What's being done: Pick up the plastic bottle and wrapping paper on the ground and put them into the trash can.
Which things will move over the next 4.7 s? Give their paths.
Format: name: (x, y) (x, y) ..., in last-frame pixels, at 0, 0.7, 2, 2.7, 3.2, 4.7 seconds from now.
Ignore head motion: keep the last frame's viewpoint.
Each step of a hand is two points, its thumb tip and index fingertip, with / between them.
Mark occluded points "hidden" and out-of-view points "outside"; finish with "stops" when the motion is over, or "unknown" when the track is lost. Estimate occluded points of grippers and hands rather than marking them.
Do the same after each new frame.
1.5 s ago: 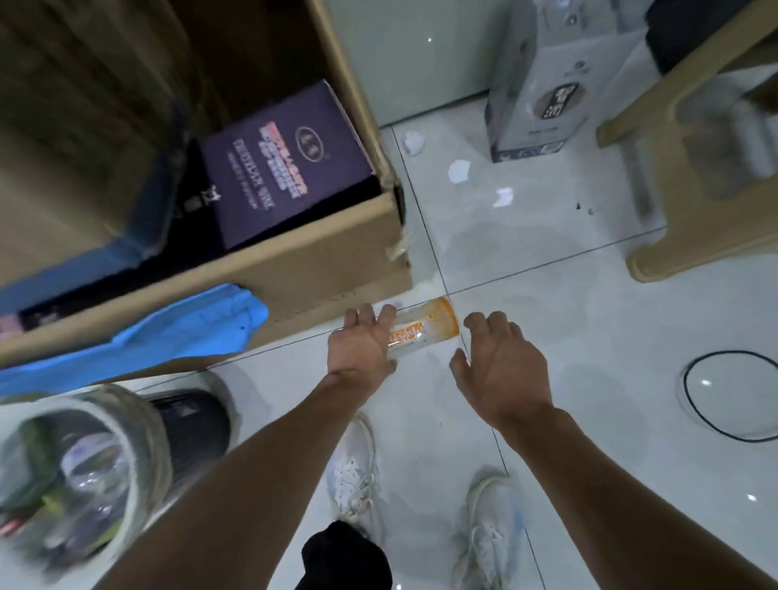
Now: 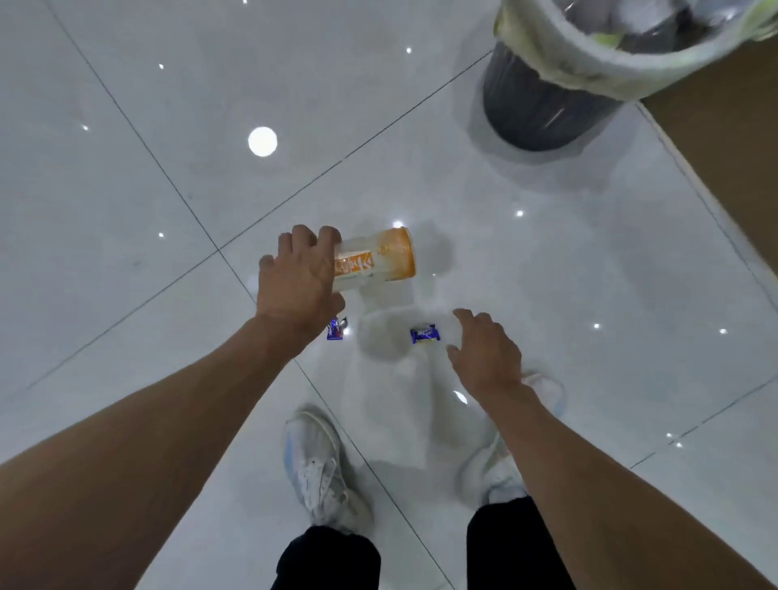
clear plastic bottle with orange label: (350, 262) (329, 297) hidden outside outside outside
small purple candy wrapper: (424, 333) (421, 337) hidden outside hidden hidden
left hand: (329, 297)/(327, 246) (321, 326)/(311, 286) unknown
right hand: (458, 341)/(460, 311) (426, 335)/(430, 332) unknown

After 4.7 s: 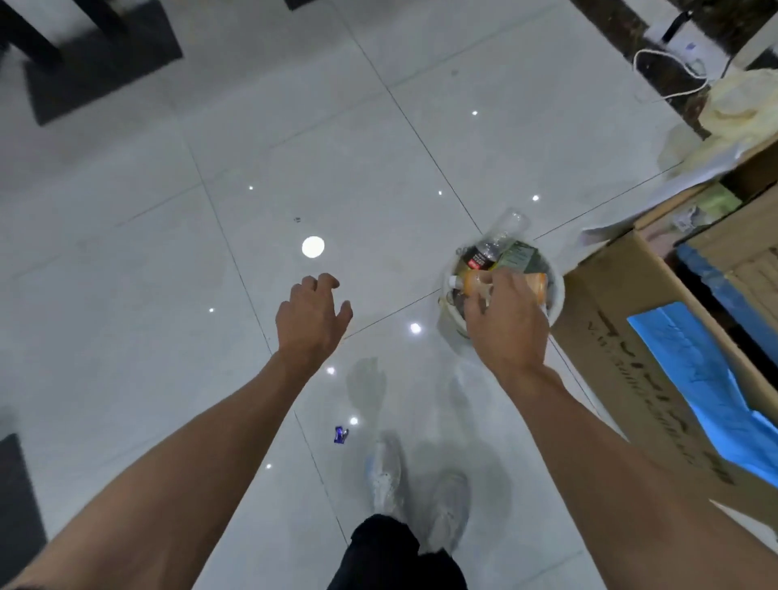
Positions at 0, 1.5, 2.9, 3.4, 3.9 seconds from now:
small purple candy wrapper: (340, 434) (332, 425) (523, 330) (530, 315) (510, 316)
left hand: (346, 298)/(332, 283) (335, 429)/(333, 418) (311, 271)/(294, 240) (411, 305)/(396, 288) (430, 290)/(419, 273)
right hand: (476, 287)/(484, 280) (379, 424)/(384, 413) (508, 331)/(515, 331) (527, 316)/(530, 310) (507, 319)/(512, 313)

